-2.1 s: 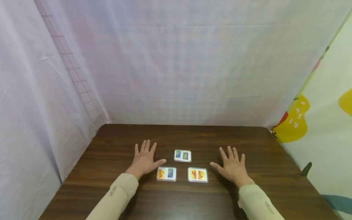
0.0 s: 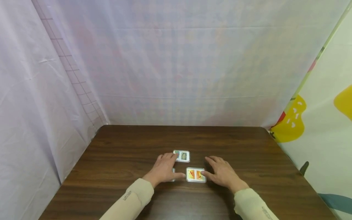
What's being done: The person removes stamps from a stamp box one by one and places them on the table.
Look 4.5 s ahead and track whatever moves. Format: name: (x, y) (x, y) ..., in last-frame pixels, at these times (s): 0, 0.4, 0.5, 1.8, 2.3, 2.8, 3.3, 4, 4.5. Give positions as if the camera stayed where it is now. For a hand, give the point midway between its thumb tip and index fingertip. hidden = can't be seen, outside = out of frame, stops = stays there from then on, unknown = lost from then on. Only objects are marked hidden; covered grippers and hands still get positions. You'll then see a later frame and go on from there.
left hand: (187, 163) (191, 166) (192, 168) (194, 173) stops
right hand: (208, 163) (204, 166) (203, 167) (201, 172) stops

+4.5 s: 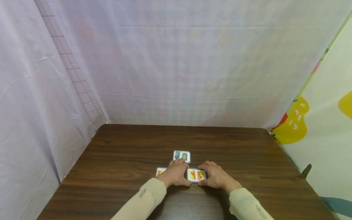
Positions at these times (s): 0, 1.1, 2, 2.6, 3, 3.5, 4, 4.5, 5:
clear plastic box lid: (197, 175) (205, 171) (222, 170) (224, 169) stops
right hand: (203, 173) (211, 171) (228, 169) (229, 168) (224, 162) (214, 162) (208, 168) stops

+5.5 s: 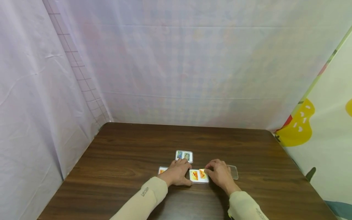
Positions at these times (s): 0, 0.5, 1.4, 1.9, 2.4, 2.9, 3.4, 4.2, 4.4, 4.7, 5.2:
yellow and red stamp: (203, 174) (204, 172) (205, 174) (215, 179) (216, 182) (215, 183) stops
right hand: (210, 168) (211, 167) (213, 170) (221, 174) (222, 176) (221, 177) (220, 176) (209, 166) (207, 165) (203, 167) (201, 168)

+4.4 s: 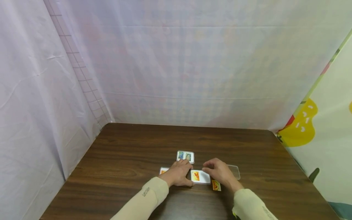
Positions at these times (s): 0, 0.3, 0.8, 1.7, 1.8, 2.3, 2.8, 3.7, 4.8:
yellow and red stamp: (196, 176) (196, 176) (196, 176) (197, 176) (197, 176) (197, 174) (198, 174) (197, 173) (203, 170)
right hand: (208, 166) (205, 167) (203, 169) (201, 170) (202, 170) (203, 170) (204, 169) (205, 168) (211, 166)

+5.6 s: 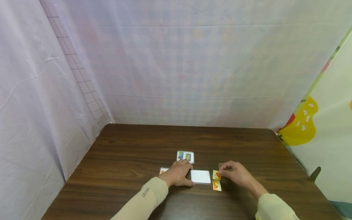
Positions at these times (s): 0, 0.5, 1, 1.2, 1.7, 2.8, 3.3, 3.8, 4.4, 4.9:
yellow and red stamp: (217, 175) (225, 181) (227, 185) (226, 185) (226, 186) stops
right hand: (223, 170) (230, 176) (233, 180) (232, 179) (232, 181) (235, 168) (235, 168) (235, 168) (235, 169) (228, 167)

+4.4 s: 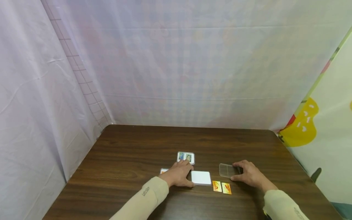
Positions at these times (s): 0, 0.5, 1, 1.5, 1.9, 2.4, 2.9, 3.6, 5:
clear plastic box lid: (230, 170) (223, 168) (213, 169) (203, 172) (201, 173) (201, 173) (201, 175) stops
left hand: (198, 176) (198, 173) (198, 170) (200, 168) (200, 170) (200, 172) (200, 173) stops
right hand: (235, 170) (229, 168) (220, 168) (211, 170) (207, 171) (209, 171) (209, 174) stops

